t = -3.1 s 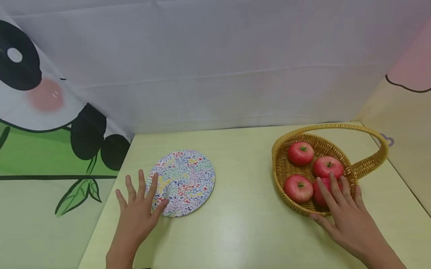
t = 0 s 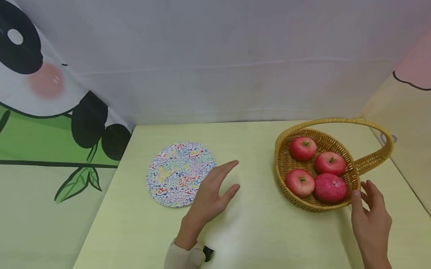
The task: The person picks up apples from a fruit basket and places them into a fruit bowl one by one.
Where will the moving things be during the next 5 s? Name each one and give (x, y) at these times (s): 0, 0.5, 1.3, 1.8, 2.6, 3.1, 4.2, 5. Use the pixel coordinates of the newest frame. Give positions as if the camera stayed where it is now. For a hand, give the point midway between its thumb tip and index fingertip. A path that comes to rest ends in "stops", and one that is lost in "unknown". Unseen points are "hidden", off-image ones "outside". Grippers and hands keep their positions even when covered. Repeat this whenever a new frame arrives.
left hand: (232, 174) (246, 172) (269, 169) (286, 174) (299, 182) (303, 183) stops

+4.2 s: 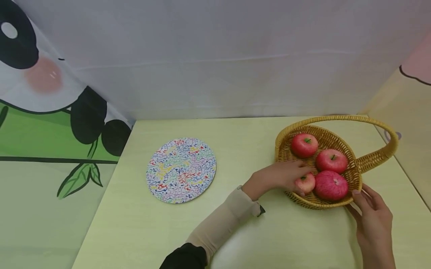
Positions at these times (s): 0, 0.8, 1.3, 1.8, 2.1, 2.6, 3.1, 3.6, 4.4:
light red apple: (302, 182) (303, 181) (308, 179) (302, 179) (291, 176) (276, 174) (256, 164) (235, 156) (212, 155)
left hand: (303, 184) (303, 182) (307, 179) (301, 179) (291, 177) (276, 176) (257, 166) (237, 156) (213, 154)

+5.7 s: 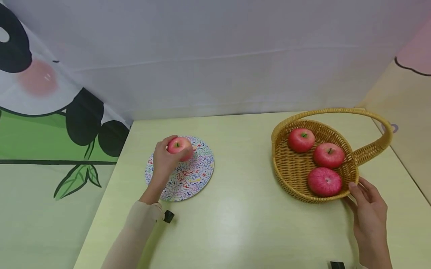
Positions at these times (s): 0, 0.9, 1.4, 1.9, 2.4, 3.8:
left hand: (176, 143) (172, 144) (172, 145) (171, 145) (172, 143) (215, 164)

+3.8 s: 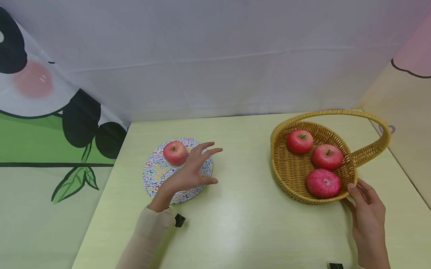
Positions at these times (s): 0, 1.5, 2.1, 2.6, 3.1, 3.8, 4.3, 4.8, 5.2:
left hand: (214, 166) (252, 167) (269, 171) (284, 175) (297, 175) (314, 182) (318, 183) stops

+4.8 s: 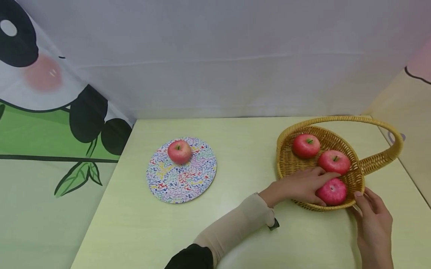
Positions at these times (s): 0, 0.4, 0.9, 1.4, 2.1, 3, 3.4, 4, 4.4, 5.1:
dark pinkish-red apple: (331, 191) (331, 192) (332, 190) (333, 189) (321, 181) (297, 177) (285, 174) (261, 167) (244, 166) (207, 167)
left hand: (326, 189) (326, 190) (328, 188) (328, 187) (316, 182) (293, 179) (282, 175) (258, 167) (241, 166) (204, 167)

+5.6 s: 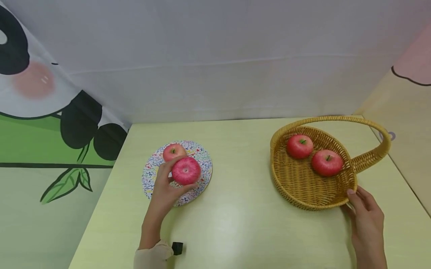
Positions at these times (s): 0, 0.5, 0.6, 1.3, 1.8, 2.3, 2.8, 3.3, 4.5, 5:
dark pinkish-red apple: (186, 171) (175, 171) (172, 172) (161, 172) stops
left hand: (184, 171) (171, 170) (169, 170) (156, 170) (153, 171) (152, 171) (150, 172) (146, 170) (158, 164) (172, 163)

